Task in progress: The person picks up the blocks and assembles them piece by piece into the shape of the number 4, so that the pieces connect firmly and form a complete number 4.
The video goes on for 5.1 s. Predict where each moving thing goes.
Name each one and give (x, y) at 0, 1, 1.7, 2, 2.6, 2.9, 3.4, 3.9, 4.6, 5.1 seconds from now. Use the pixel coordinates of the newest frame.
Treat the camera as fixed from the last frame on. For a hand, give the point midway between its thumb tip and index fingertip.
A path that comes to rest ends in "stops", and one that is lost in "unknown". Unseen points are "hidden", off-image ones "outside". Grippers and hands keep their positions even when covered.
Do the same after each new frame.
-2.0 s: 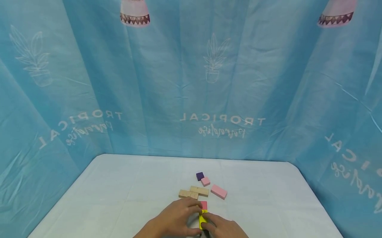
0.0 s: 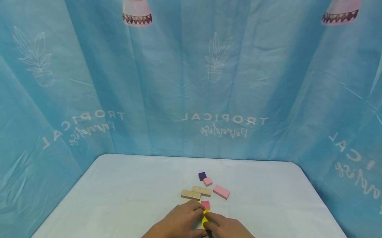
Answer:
long pink block: (221, 192) (221, 192) (221, 192) (221, 192) (221, 192) (221, 192) (221, 194) (221, 195) (219, 203) (218, 205)
right hand: (199, 237) (214, 211) (217, 198) (218, 200) (217, 201) (218, 200) (219, 198) (218, 199) (217, 206) (215, 208)

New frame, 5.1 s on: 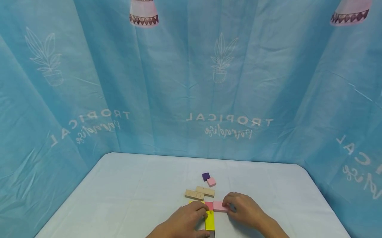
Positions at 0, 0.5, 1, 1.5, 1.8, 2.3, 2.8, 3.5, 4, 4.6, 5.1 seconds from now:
right hand: (218, 209) (218, 208) (212, 198) (206, 191) (204, 191) (200, 193) (203, 193) (201, 189) stops

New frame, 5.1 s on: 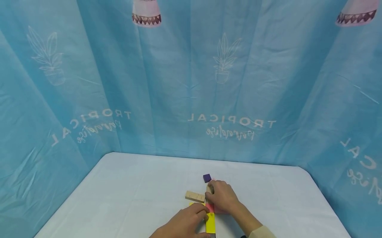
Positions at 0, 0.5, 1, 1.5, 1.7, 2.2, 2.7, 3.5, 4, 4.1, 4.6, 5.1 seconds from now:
right hand: (204, 190) (203, 189) (204, 188) (205, 187) (206, 186) (205, 192) (205, 198) (204, 212) (205, 220) stops

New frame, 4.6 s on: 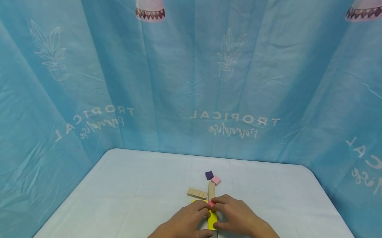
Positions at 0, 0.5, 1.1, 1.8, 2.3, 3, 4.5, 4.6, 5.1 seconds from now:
left hand: (208, 224) (208, 225) (209, 223) (210, 221) (210, 222) (207, 221) (205, 181) (205, 179) (203, 175)

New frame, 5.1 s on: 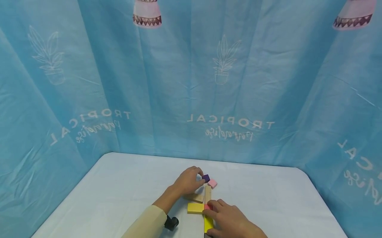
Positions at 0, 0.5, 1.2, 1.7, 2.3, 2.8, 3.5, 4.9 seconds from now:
small purple block: (206, 178) (206, 178) (206, 178) (205, 178) (202, 178) (197, 179) (192, 185) (188, 198)
left hand: (200, 178) (201, 177) (201, 178) (202, 178) (198, 177) (193, 178) (188, 184) (184, 197)

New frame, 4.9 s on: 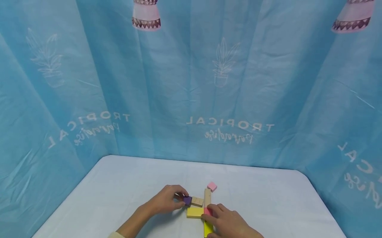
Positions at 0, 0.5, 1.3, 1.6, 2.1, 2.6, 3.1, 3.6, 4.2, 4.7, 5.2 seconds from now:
small purple block: (187, 201) (185, 205) (182, 210) stops
left hand: (184, 200) (182, 203) (178, 208) (178, 209) (179, 209) (182, 199) (187, 195) (188, 195) (192, 199) (193, 197) (194, 194)

